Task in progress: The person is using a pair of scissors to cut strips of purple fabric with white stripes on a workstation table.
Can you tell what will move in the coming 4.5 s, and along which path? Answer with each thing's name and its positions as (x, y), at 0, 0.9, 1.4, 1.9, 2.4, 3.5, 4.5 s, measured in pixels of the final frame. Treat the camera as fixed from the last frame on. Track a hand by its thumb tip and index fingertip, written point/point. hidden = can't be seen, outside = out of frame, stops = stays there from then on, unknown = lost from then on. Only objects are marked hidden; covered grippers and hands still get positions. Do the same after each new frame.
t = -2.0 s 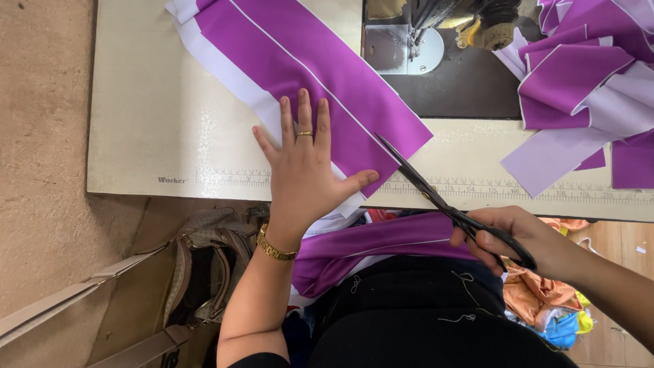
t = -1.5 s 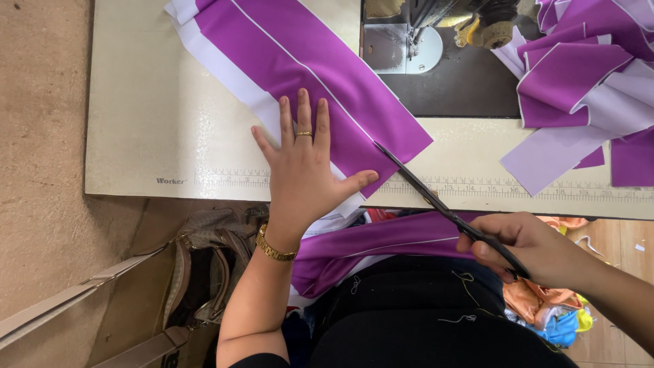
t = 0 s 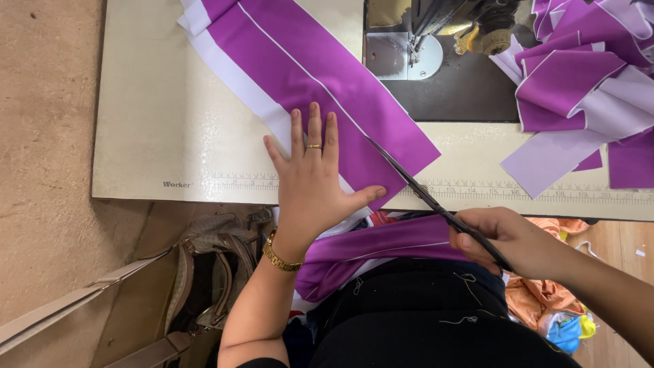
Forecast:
black scissors: (429, 200) (420, 194) (423, 198) (423, 201) (411, 190) (402, 179) (398, 174)
purple fabric strip with white border: (291, 90) (285, 79) (286, 77) (280, 69) (282, 69) (288, 67) (288, 75)
left hand: (386, 189)/(330, 112) (371, 167)/(314, 84) (389, 190)/(333, 102) (383, 181)/(322, 92) (382, 177)/(322, 91) (368, 157)/(304, 74) (390, 193)/(327, 105)
right hand: (454, 239)/(470, 255) (439, 232)/(458, 247) (444, 235)/(464, 251) (437, 238)/(466, 256) (424, 229)/(451, 243) (414, 214)/(439, 227) (408, 209)/(436, 223)

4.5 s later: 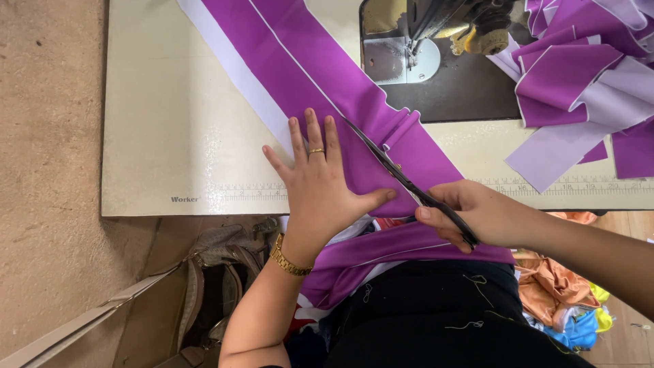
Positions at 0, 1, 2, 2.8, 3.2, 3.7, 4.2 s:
black scissors: (403, 178) (413, 196) (409, 195) (403, 195) (391, 184) (395, 187) (385, 178)
purple fabric strip with white border: (288, 87) (289, 95) (294, 100) (288, 97) (293, 100) (291, 101) (286, 105)
left hand: (396, 197)/(328, 114) (390, 190)/(322, 111) (400, 207)/(333, 124) (374, 184)/(309, 103) (386, 200)/(322, 115) (373, 179)/(305, 92) (364, 169)/(298, 90)
right hand: (414, 212)/(443, 224) (430, 232)/(452, 244) (420, 234)/(452, 245) (414, 234)/(445, 245) (401, 217)/(425, 235) (404, 222)/(419, 236) (395, 214)/(422, 229)

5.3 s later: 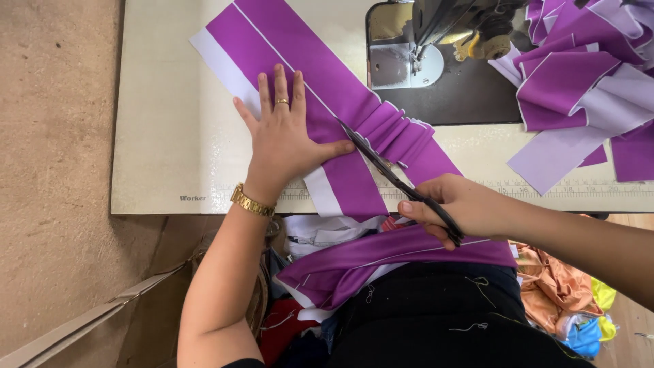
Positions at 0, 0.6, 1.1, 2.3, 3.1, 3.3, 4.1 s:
black scissors: (390, 176) (388, 176) (381, 169) (358, 142) (336, 119) (332, 115) (317, 99)
purple fabric strip with white border: (296, 112) (303, 124) (304, 127) (298, 124) stops
left hand: (354, 146)/(297, 71) (367, 168)/(308, 89) (373, 176)/(307, 95) (372, 170)/(302, 96) stops
right hand: (397, 206)/(412, 229) (393, 208)/(423, 221) (385, 199)/(415, 211) (356, 173)/(393, 188) (327, 141)/(377, 169) (326, 141)/(372, 166) (306, 117)/(354, 140)

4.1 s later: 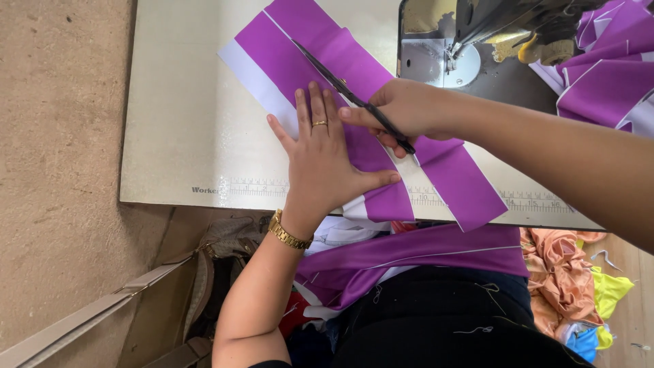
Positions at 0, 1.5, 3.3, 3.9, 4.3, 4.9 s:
black scissors: (349, 95) (325, 54) hidden outside outside (563, 242)
purple fabric strip with white border: (325, 121) (326, 113) (317, 69) (336, 67) stops
plain purple fabric strip: (393, 97) (393, 97) hidden outside outside hidden
pile of purple and lilac fabric strips: (611, 84) (611, 84) (611, 84) (611, 84) (650, 91) (635, 98)
left hand: (400, 176)/(327, 88) (401, 178)/(326, 88) outside (577, 229)/outside outside (450, 223)/(457, 140)
right hand: (336, 114)/(386, 141) (298, 64)/(345, 85) unknown

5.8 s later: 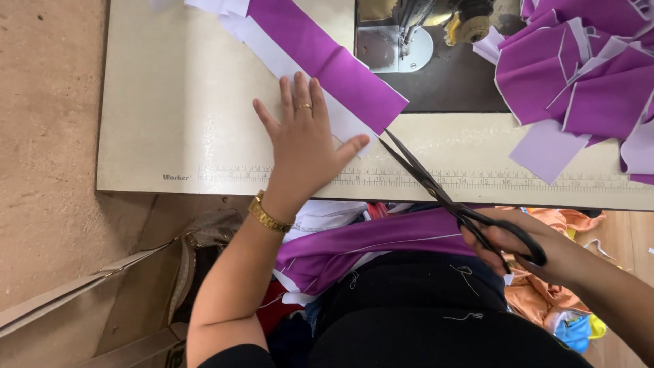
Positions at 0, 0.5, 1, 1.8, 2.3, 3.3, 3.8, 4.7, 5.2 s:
black scissors: (450, 202) (423, 194) (424, 194) (412, 187) (402, 172) (383, 151) (372, 144) (351, 119) (370, 141)
left hand: (368, 133)/(311, 77) (377, 156)/(322, 94) (376, 157)/(322, 94) (384, 170)/(324, 99) (384, 173)/(323, 100) (342, 119)/(280, 61) (352, 131)/(287, 67) (352, 134)/(287, 68) (361, 154)/(301, 91)
right hand: (489, 232)/(471, 250) (451, 233)/(451, 242) (449, 235)/(461, 248) (429, 223)/(451, 240) (411, 198)/(444, 218) (396, 175)/(417, 195) (384, 173)/(416, 187) (358, 142)/(384, 158) (382, 162)/(399, 183)

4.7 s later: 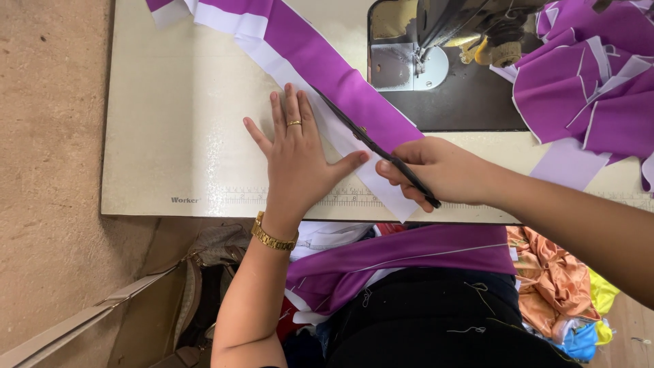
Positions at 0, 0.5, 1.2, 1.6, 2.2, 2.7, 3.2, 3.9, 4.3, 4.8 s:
black scissors: (370, 143) (389, 164) (375, 152) (371, 154) (349, 139) (346, 134) (337, 126) (385, 173) (395, 190) (383, 182)
purple fabric strip with white border: (325, 82) (323, 90) (314, 84) (312, 85) (306, 83) (308, 80) (305, 81) (314, 86) (306, 89) (305, 90)
left hand: (370, 156)/(302, 90) (380, 177)/(316, 113) (344, 133)/(278, 73) (343, 134)/(278, 73) (345, 138)/(278, 73) (346, 141)/(278, 73) (345, 145)/(275, 76) (375, 186)/(318, 119) (345, 151)/(283, 93) (353, 159)/(289, 99)
right hand: (378, 166)/(405, 183) (403, 187)/(420, 207) (387, 179)/(419, 197) (384, 189)/(417, 200) (358, 169)/(390, 188) (352, 158)/(384, 172) (337, 148)/(375, 164) (396, 204)/(425, 221) (413, 218)/(439, 234) (396, 217)/(425, 230)

